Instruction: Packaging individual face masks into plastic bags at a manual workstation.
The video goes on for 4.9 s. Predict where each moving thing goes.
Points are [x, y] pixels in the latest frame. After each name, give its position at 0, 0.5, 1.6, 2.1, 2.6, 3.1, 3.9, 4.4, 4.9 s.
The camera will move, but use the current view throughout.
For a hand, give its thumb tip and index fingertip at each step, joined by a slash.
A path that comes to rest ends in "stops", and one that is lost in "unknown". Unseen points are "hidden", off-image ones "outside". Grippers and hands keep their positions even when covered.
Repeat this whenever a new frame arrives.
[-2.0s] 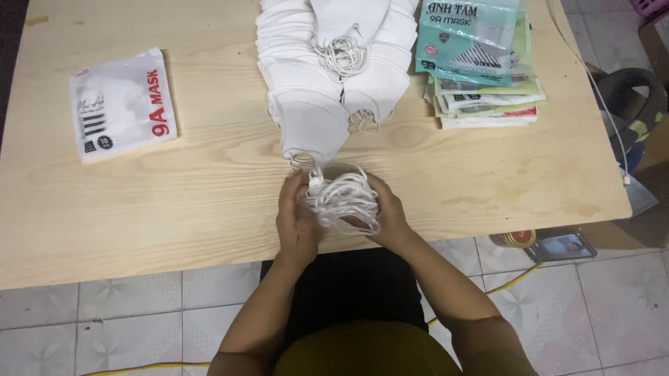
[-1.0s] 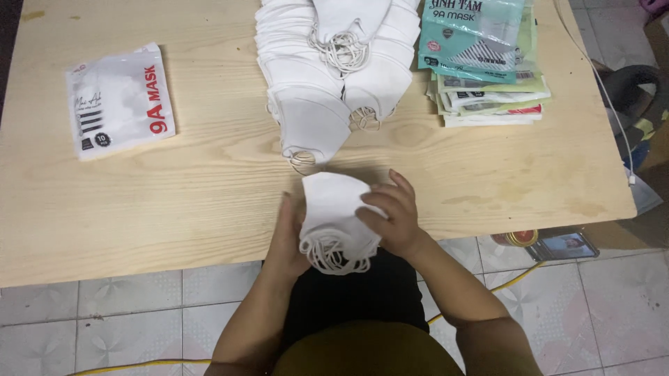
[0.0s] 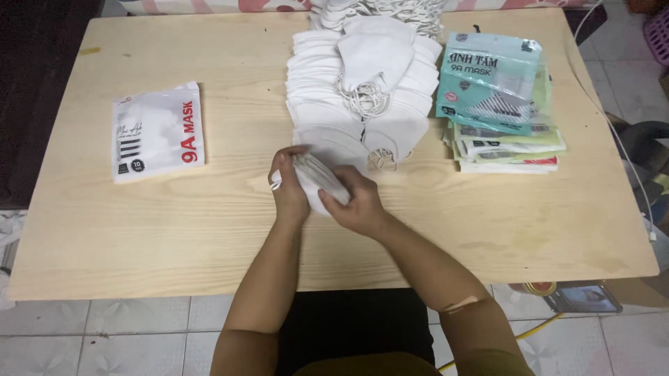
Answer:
left hand: [282, 154]/[302, 151] [284, 155]/[306, 158] [284, 155]/[304, 156] [284, 152]/[301, 160] [283, 151]/[300, 161] [282, 151]/[301, 160] [280, 154]/[296, 166] stops
right hand: [322, 192]/[330, 172] [339, 186]/[335, 174] [328, 196]/[328, 176] [328, 195]/[328, 170] [328, 199]/[325, 172] [333, 194]/[324, 172] [335, 193]/[326, 168] [338, 186]/[325, 170] [340, 184]/[329, 165]

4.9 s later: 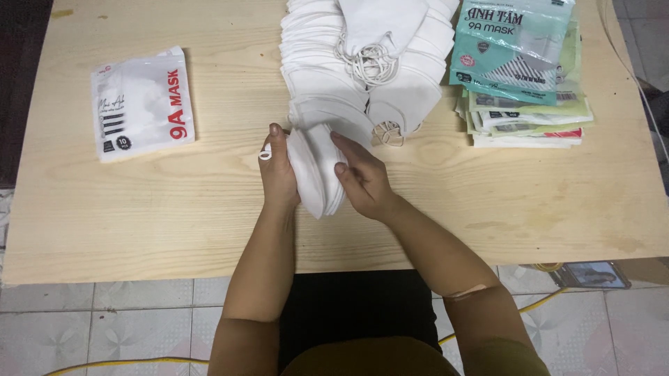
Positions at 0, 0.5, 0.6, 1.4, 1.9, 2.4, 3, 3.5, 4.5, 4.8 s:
stack of white face masks: [316, 169] [314, 168] [316, 168] [376, 213] [361, 210] [328, 185] [205, 236] [261, 262] [449, 217] [395, 217]
teal Anh Tam mask bag: [510, 45] [510, 45] [510, 45] [510, 45] [510, 45] [513, 35] [390, 146] [299, 192] [288, 209] [268, 205]
left hand: [273, 125]/[289, 143] [273, 126]/[288, 142] [279, 126]/[292, 140] [385, 220]/[363, 185] [360, 213]/[347, 192] [343, 201]/[333, 188] [232, 249]/[224, 240] [268, 288]/[248, 253] [346, 214]/[329, 169] [313, 223]/[307, 216]
right hand: [342, 164]/[330, 143] [334, 172]/[328, 142] [333, 176]/[341, 126] [404, 218]/[407, 189] [456, 139]/[446, 136] [467, 84]/[474, 79] [374, 170]/[384, 170] [326, 201]/[311, 198] [459, 224]/[455, 200] [396, 219]/[399, 197]

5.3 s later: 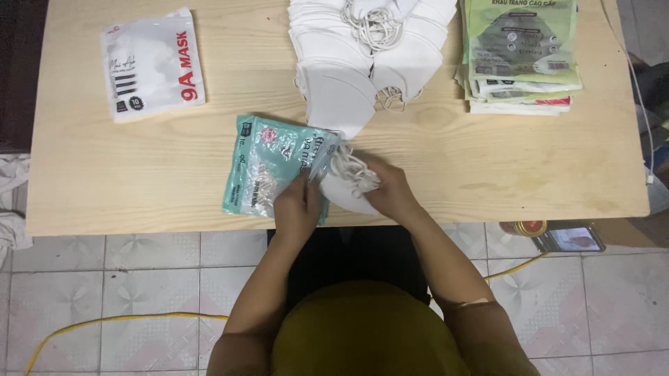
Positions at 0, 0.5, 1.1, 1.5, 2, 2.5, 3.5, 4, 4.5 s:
stack of white face masks: [346, 181] [340, 190] [319, 207] [325, 194] [347, 208] [355, 210] [363, 195] [362, 198] [357, 198]
teal Anh Tam mask bag: [280, 169] [292, 168] [330, 199] [333, 185] [352, 197] [359, 195] [368, 189] [365, 192] [363, 196]
left hand: [311, 183]/[309, 173] [327, 193]/[324, 172] [370, 225]/[369, 204] [349, 214]/[341, 177] [359, 212]/[356, 178] [307, 207]/[290, 178] [368, 211]/[366, 178] [356, 202]/[346, 165] [336, 212]/[314, 177]
right hand: [354, 182]/[352, 158] [340, 184]/[339, 161] [361, 171]/[358, 152] [386, 156]/[384, 137] [349, 208]/[357, 173] [391, 212]/[389, 188] [351, 197]/[358, 165] [369, 208]/[378, 173] [384, 213]/[414, 171]

